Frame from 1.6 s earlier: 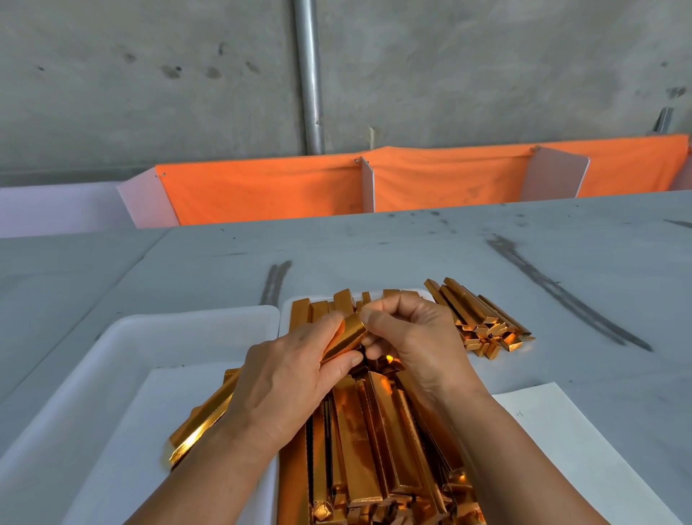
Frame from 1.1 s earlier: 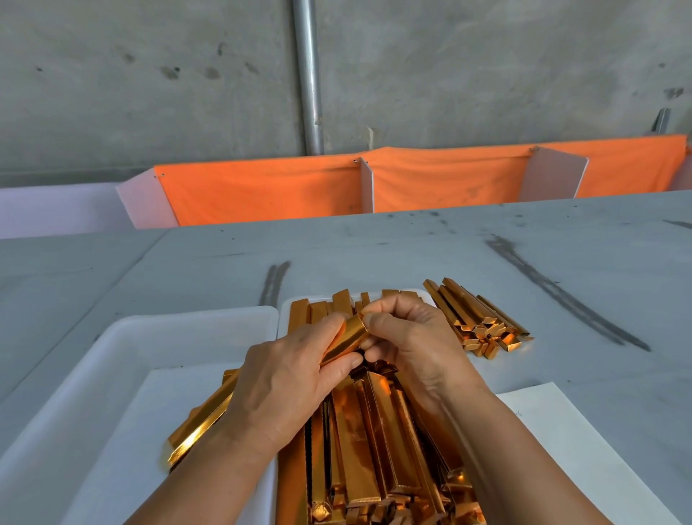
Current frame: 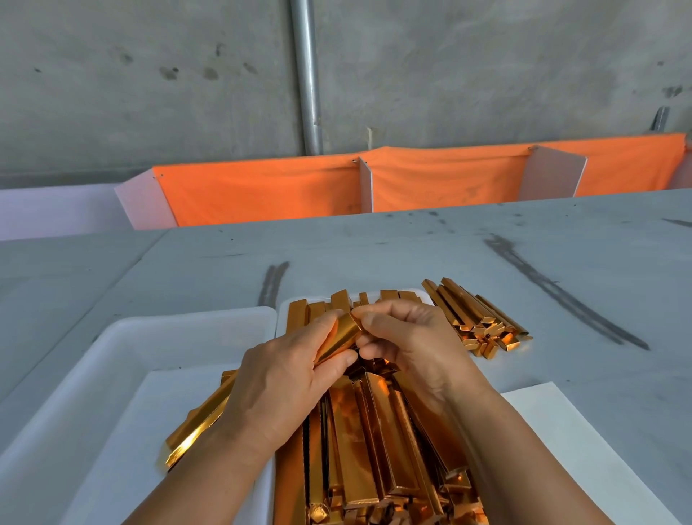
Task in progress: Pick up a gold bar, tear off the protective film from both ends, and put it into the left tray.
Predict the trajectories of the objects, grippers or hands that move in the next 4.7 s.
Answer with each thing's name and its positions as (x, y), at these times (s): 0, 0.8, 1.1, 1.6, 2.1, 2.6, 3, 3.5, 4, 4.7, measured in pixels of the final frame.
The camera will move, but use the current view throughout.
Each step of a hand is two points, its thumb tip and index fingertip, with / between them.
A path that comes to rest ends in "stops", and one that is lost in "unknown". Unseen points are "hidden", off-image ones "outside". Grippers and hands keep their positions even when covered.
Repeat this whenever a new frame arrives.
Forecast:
gold foil bar-shaped box: (336, 339) (332, 337) (327, 334) (334, 318) (300, 313) (317, 319) (319, 320) (330, 341) stops
left hand: (360, 356)/(349, 301) (360, 352)/(343, 301) (351, 342)/(333, 302) (340, 345)/(314, 285) (344, 335)/(335, 302) (340, 335)/(306, 337) (343, 338)/(306, 344) (354, 360)/(325, 350) (355, 358)/(324, 350) (355, 347)/(331, 339)
right hand: (362, 318)/(351, 318) (359, 318)/(347, 311) (344, 322)/(335, 310) (389, 295)/(381, 297) (344, 314)/(341, 324) (356, 307)/(352, 301) (356, 309)/(348, 300) (370, 328)/(351, 333) (358, 311)/(353, 310) (351, 309)/(344, 316)

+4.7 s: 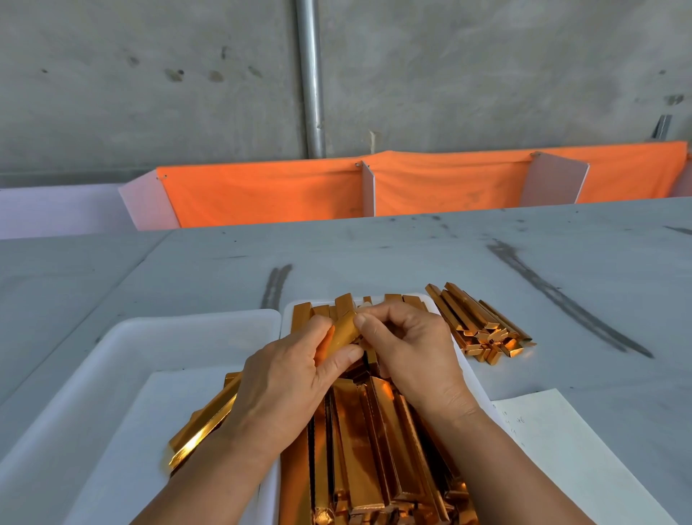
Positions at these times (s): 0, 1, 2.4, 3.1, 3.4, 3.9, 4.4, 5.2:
left hand: (362, 352)/(337, 342) (360, 340)/(343, 331) (372, 350)/(343, 341) (376, 352)/(349, 344) (376, 352)/(347, 346) (376, 348)/(345, 342) (375, 348)/(346, 340) (368, 353)/(343, 340)
right hand: (358, 312)/(351, 320) (348, 311)/(335, 304) (360, 304)/(348, 316) (360, 311)/(367, 325) (358, 312)/(363, 328) (360, 316)/(361, 323) (359, 314)/(359, 324) (360, 312)/(352, 319)

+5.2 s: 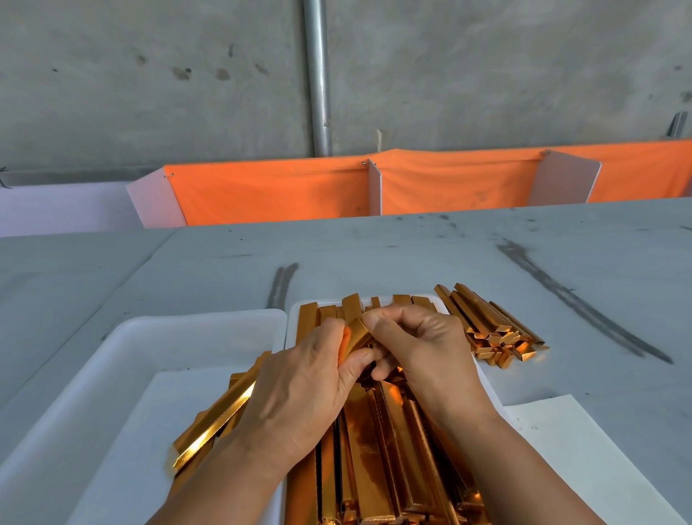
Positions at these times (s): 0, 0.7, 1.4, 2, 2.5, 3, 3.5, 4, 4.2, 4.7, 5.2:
left hand: (377, 356)/(351, 342) (375, 350)/(360, 318) (377, 341)/(358, 315) (374, 336)/(353, 312) (372, 340)/(348, 316) (379, 343)/(358, 318) (383, 350)/(364, 327) (368, 339)/(348, 313) (367, 339)/(346, 313) (371, 345)/(361, 301) (349, 321)/(327, 275)
right hand: (369, 313)/(361, 321) (353, 320)/(354, 318) (371, 311)/(367, 310) (368, 313)/(365, 318) (373, 315)/(365, 314) (376, 308)/(369, 316) (374, 314)/(373, 320) (363, 324)/(349, 303) (355, 321)/(351, 306) (388, 300)/(382, 302) (394, 299)/(390, 289)

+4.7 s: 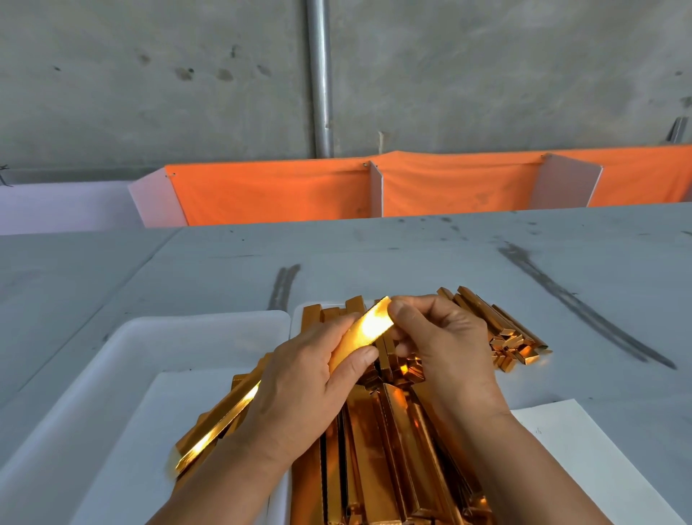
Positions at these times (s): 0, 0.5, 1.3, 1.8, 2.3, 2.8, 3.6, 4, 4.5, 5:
gold foil bar-shaped box: (360, 333) (371, 340) (503, 452) (485, 440) (464, 426) (437, 407) stops
gold foil bar-shaped box: (224, 412) (224, 412) (224, 412) (225, 416) (245, 354) (246, 363) (252, 353) (245, 372) (250, 365) (270, 335)
left hand: (377, 349)/(366, 304) (356, 324)/(333, 278) (217, 384)/(214, 372) (222, 405)/(226, 406) (277, 338)/(291, 342) (277, 317)/(309, 354) (280, 309)/(312, 341) (285, 323)/(314, 362) (286, 319)/(307, 348) (307, 341)/(289, 330)
right hand: (394, 303)/(388, 305) (400, 303)/(396, 292) (445, 365)/(442, 363) (390, 333)/(384, 339) (296, 300)/(287, 281) (306, 301)/(291, 291) (323, 301)/(311, 303) (310, 324)/(316, 320) (308, 319)/(313, 329) (306, 314)/(300, 332)

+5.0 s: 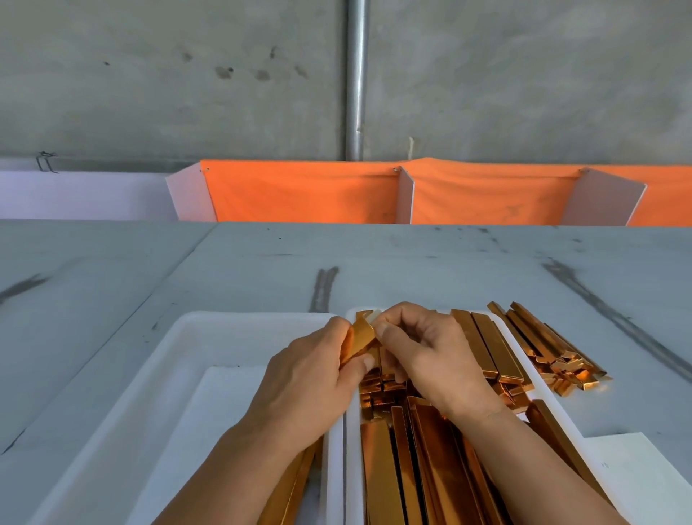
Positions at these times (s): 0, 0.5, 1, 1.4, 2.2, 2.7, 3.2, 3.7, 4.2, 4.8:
gold foil bar-shaped box: (356, 342) (359, 346) (360, 345) (357, 344) (359, 339) (356, 335) (367, 338) (372, 345) stops
left hand: (377, 349)/(358, 336) (383, 355)/(362, 346) (385, 356)/(366, 345) (383, 350)/(361, 341) (390, 353)/(362, 329) (385, 349)/(364, 317) (388, 355)/(369, 327) (397, 365)/(384, 313) (398, 368)/(379, 319) (395, 363)/(376, 322)
right hand: (377, 321)/(372, 340) (381, 322)/(371, 317) (380, 322)/(366, 333) (375, 325)/(359, 312) (378, 317)/(366, 302) (380, 318)/(364, 306) (396, 304)/(373, 315) (382, 317)/(381, 323) stops

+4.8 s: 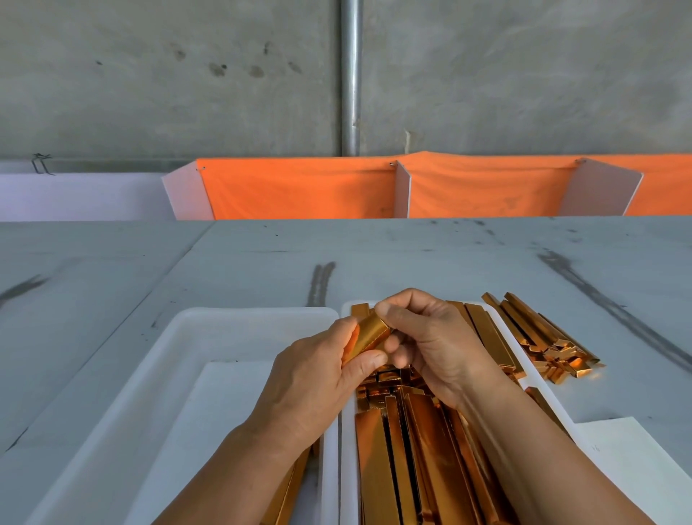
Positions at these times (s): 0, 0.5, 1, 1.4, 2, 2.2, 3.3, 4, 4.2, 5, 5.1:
gold foil bar-shaped box: (364, 336) (360, 334) (359, 331) (350, 328) (356, 331) (356, 336) (368, 317) (360, 302) (349, 302) (348, 318) (348, 320)
left hand: (387, 353)/(369, 314) (384, 351)/(369, 309) (380, 354)/(365, 300) (375, 341)/(354, 293) (378, 342)/(355, 296) (382, 344)/(361, 298) (362, 328)/(370, 305) (370, 327)/(350, 278) (370, 323)/(362, 286) (367, 336)/(341, 312) (369, 337)/(341, 309)
right hand: (375, 308)/(376, 314) (378, 310)/(369, 311) (374, 311)/(373, 314) (370, 309)/(360, 311) (366, 308)/(362, 317) (366, 314)/(367, 319) (413, 278)/(400, 291) (410, 287)/(399, 300) (384, 299)/(377, 315) (379, 303)/(370, 301) (379, 305)/(369, 303)

